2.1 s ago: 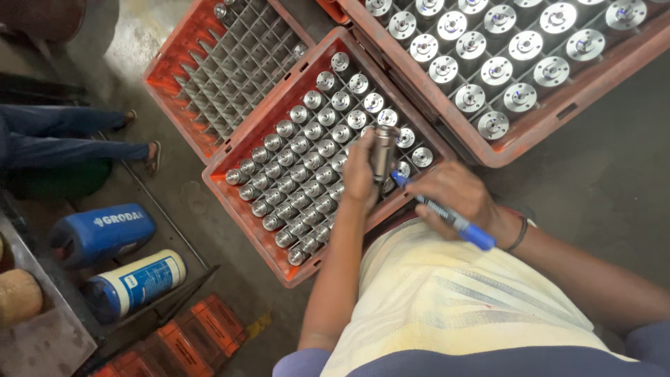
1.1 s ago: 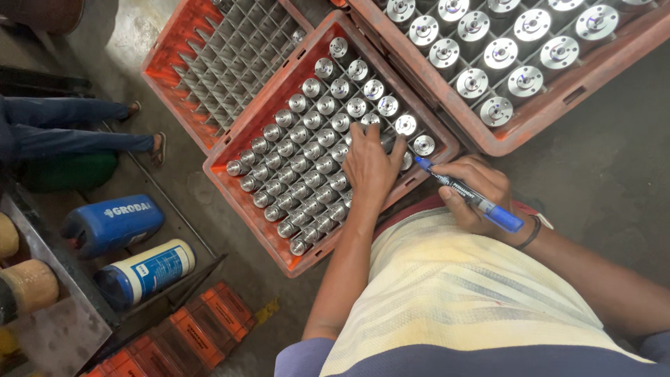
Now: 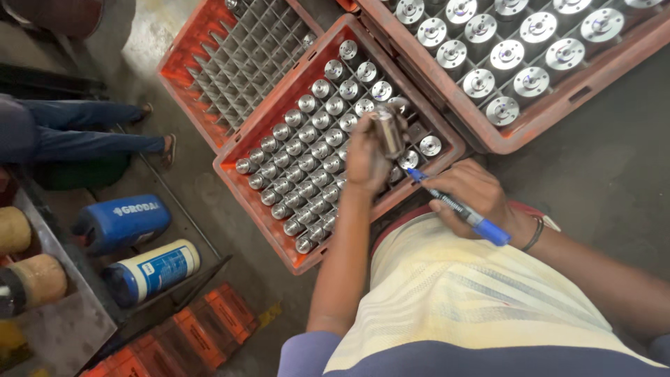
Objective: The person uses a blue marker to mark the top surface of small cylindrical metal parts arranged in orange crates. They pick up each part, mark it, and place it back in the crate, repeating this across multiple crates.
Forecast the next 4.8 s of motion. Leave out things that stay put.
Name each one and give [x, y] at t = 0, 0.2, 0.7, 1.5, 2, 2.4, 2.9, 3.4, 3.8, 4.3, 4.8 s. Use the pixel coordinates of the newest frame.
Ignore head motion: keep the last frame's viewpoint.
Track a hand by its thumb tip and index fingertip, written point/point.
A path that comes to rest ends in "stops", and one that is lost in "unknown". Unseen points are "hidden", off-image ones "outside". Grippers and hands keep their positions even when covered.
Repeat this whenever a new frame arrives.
blue marker: [459, 207] [455, 201] [458, 211] [456, 213] [446, 212] [490, 198] [495, 195] [439, 210] [456, 208] [479, 196] [451, 196]
cylindrical metal part: [388, 132] [404, 146] [406, 145] [412, 126] stops
cylindrical metal part: [408, 159] [406, 157] [399, 152] [388, 144] [401, 150] [401, 163] [404, 160] stops
cylindrical metal part: [430, 146] [430, 146] [430, 146] [430, 146] [430, 146] [430, 146] [421, 148] [395, 144] [401, 149] [428, 145] [428, 145]
cylindrical metal part: [378, 123] [378, 123] [378, 123] [378, 123] [378, 123] [378, 123] [378, 123] [378, 123] [378, 123] [378, 123] [393, 145]
left hand: [365, 118]/[389, 115] [389, 122]/[410, 132] [408, 130]/[409, 123] [375, 132]/[390, 125] [401, 136]/[397, 132] [407, 168]/[401, 155] [430, 152]/[407, 143] [382, 126]/[401, 125] [394, 132]/[402, 126] [391, 131]/[362, 126] [377, 121]/[397, 122]
right hand: [434, 198]/[432, 181] [428, 189]/[425, 175] [431, 203]/[428, 187] [430, 203]/[426, 187] [425, 207]/[418, 192] [458, 186]/[456, 168] [463, 186]/[462, 167] [417, 204]/[409, 189] [430, 200]/[426, 186] [450, 188]/[447, 171] [424, 188]/[417, 173]

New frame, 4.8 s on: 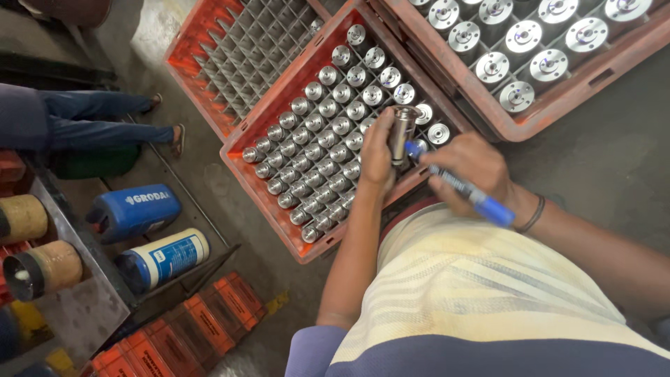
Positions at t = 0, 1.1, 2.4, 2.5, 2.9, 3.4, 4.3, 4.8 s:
blue marker: [461, 185] [471, 178] [468, 175] [465, 175] [448, 193] [452, 184] [464, 169] [470, 169]
cylindrical metal part: [402, 134] hidden hidden hidden [386, 110] stops
cylindrical metal part: [373, 95] [373, 95] [373, 95] [372, 93] [365, 111] [394, 129] [362, 63] hidden
cylindrical metal part: [389, 78] [389, 78] [389, 78] [389, 78] [389, 78] [389, 78] [389, 78] [360, 72]
left hand: [385, 109]/[406, 110] [420, 98]/[392, 87] [397, 109]/[368, 89] [389, 101]/[357, 93] [348, 97]/[364, 82] [400, 116]/[394, 105] [385, 63]/[371, 70] [365, 69]/[356, 56]
right hand: [433, 177]/[426, 162] [443, 173]/[441, 155] [440, 168]/[435, 151] [439, 168]/[434, 151] [426, 185]/[418, 168] [425, 178]/[421, 165] [435, 162]/[430, 148] [442, 162]/[437, 146]

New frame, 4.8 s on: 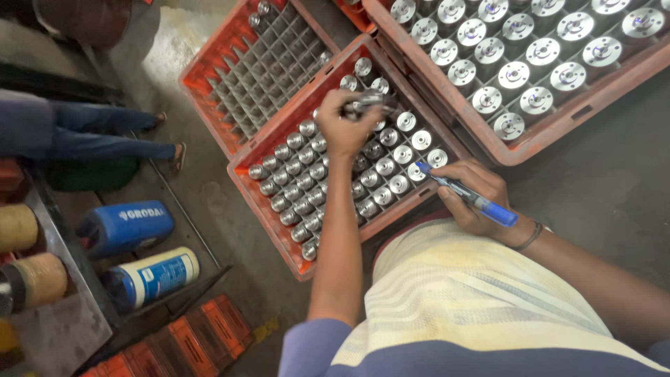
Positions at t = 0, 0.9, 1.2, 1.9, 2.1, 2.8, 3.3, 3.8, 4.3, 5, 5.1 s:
blue marker: [467, 194] [444, 200] [454, 186] [431, 175] [428, 183] [436, 165] [436, 168] [427, 173] [436, 165] [416, 185] [418, 172]
cylindrical metal part: [366, 103] [398, 147] [394, 105] stops
cylindrical metal part: [362, 104] [362, 104] [365, 111] [373, 128] [382, 135] [364, 100] stops
cylindrical metal part: [379, 86] [379, 86] [379, 86] [379, 86] [379, 86] [379, 86] [351, 99] [381, 135] [372, 100] [381, 89] [381, 89]
cylindrical metal part: [349, 83] [349, 83] [349, 83] [349, 83] [349, 83] [349, 83] [349, 83] [349, 83] [349, 83] [337, 109] [365, 125]
left hand: [371, 100]/[363, 89] [390, 130]/[398, 126] [394, 122]/[373, 104] [358, 106]/[381, 105] [368, 115]/[387, 114] [378, 107]/[361, 93] [330, 94]/[350, 79] [376, 112]/[383, 109] [385, 107]/[366, 91] [317, 96]/[341, 85] [346, 100]/[373, 99]
right hand: [441, 186]/[437, 172] [421, 195]/[417, 181] [428, 178]/[424, 163] [407, 170]/[402, 156] [404, 179]/[399, 166] [412, 162]/[407, 147] [412, 163]/[406, 148] [408, 170]/[402, 156] [414, 161]/[409, 146] [397, 180]/[388, 168] [397, 168]/[387, 154]

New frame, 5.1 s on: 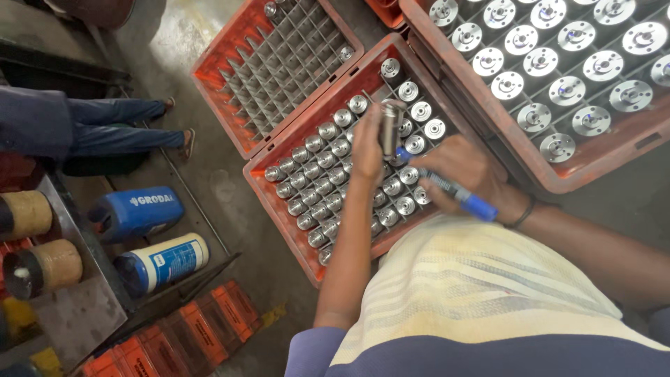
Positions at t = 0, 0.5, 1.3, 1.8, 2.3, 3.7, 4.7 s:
blue marker: [448, 186] [461, 179] [463, 177] [446, 183] [449, 189] [470, 143] hidden
orange crate of metal parts: [368, 160] [368, 160] [368, 160] [368, 160] [368, 160] [363, 184] [225, 262]
cylindrical metal part: [389, 130] [398, 144] [383, 109] [373, 87] [373, 87] hidden hidden
cylindrical metal part: [390, 68] [390, 68] [389, 70] [399, 135] [399, 134] hidden hidden
left hand: [371, 103]/[400, 102] [396, 127]/[398, 122] [398, 75]/[378, 65] [387, 116]/[406, 112] [393, 111]/[402, 109] [302, 215]/[296, 208] [227, 270]/[241, 264]
right hand: [425, 181]/[416, 167] [432, 173]/[428, 157] [438, 171]/[431, 158] [427, 178]/[417, 161] [423, 188]/[418, 174] [442, 133]/[436, 113] [197, 236]/[197, 225]

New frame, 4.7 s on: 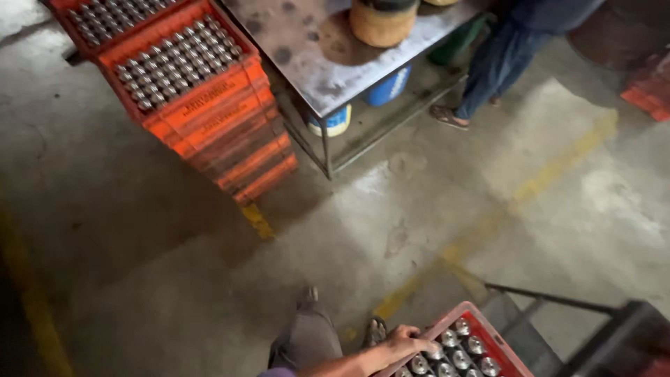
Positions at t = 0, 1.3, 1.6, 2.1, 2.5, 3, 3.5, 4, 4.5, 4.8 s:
blue marker: hidden [220, 30] outside outside outside outside outside outside [266, 107] hidden
orange crate of metal parts: [461, 356] [120, 33] [118, 4] outside outside outside outside outside outside outside
left hand: [440, 346]/[431, 342] [45, 28]/[70, 47] [51, 8]/[76, 31] [59, 2]/[75, 18] [91, 33]/[79, 31] [95, 36]/[100, 41] [98, 39]/[100, 42] [60, 11]/[65, 15] [99, 122]/[97, 137] [192, 216]/[187, 223]
right hand: [477, 295]/[484, 286] [202, 34]/[211, 27] outside outside outside outside outside outside [260, 80]/[266, 77] [333, 228]/[347, 231]

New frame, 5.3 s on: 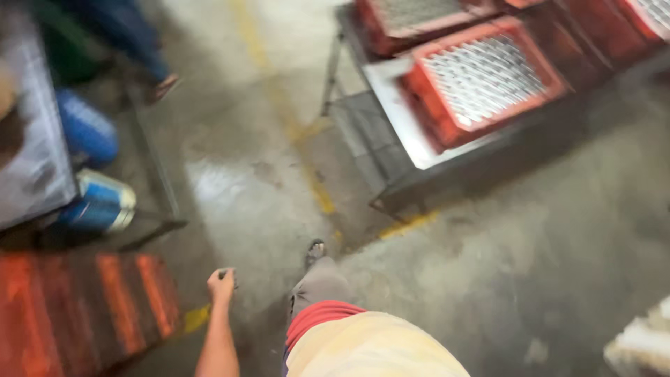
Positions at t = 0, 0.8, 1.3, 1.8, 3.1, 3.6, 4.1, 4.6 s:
blue marker: hidden [564, 176] [619, 63] [613, 60] [587, 132] [612, 82] [556, 71] [556, 84]
orange crate of metal parts: [647, 16] [647, 16] [637, 4] [628, 9] [488, 132] [487, 98] [481, 66] [485, 64]
left hand: [238, 256]/[237, 259] [482, 122]/[478, 120] [561, 60]/[549, 58] [584, 44]/[554, 43] [437, 128]/[425, 125] [436, 97]/[423, 102] [435, 70]/[419, 79] [438, 68]/[421, 79]
right hand: [415, 308]/[425, 304] [546, 164]/[561, 167] [601, 69]/[613, 52] [611, 71]/[615, 60] [564, 132]/[581, 132] [580, 79]/[597, 76] [544, 69]/[552, 66] [545, 89]/[554, 86]

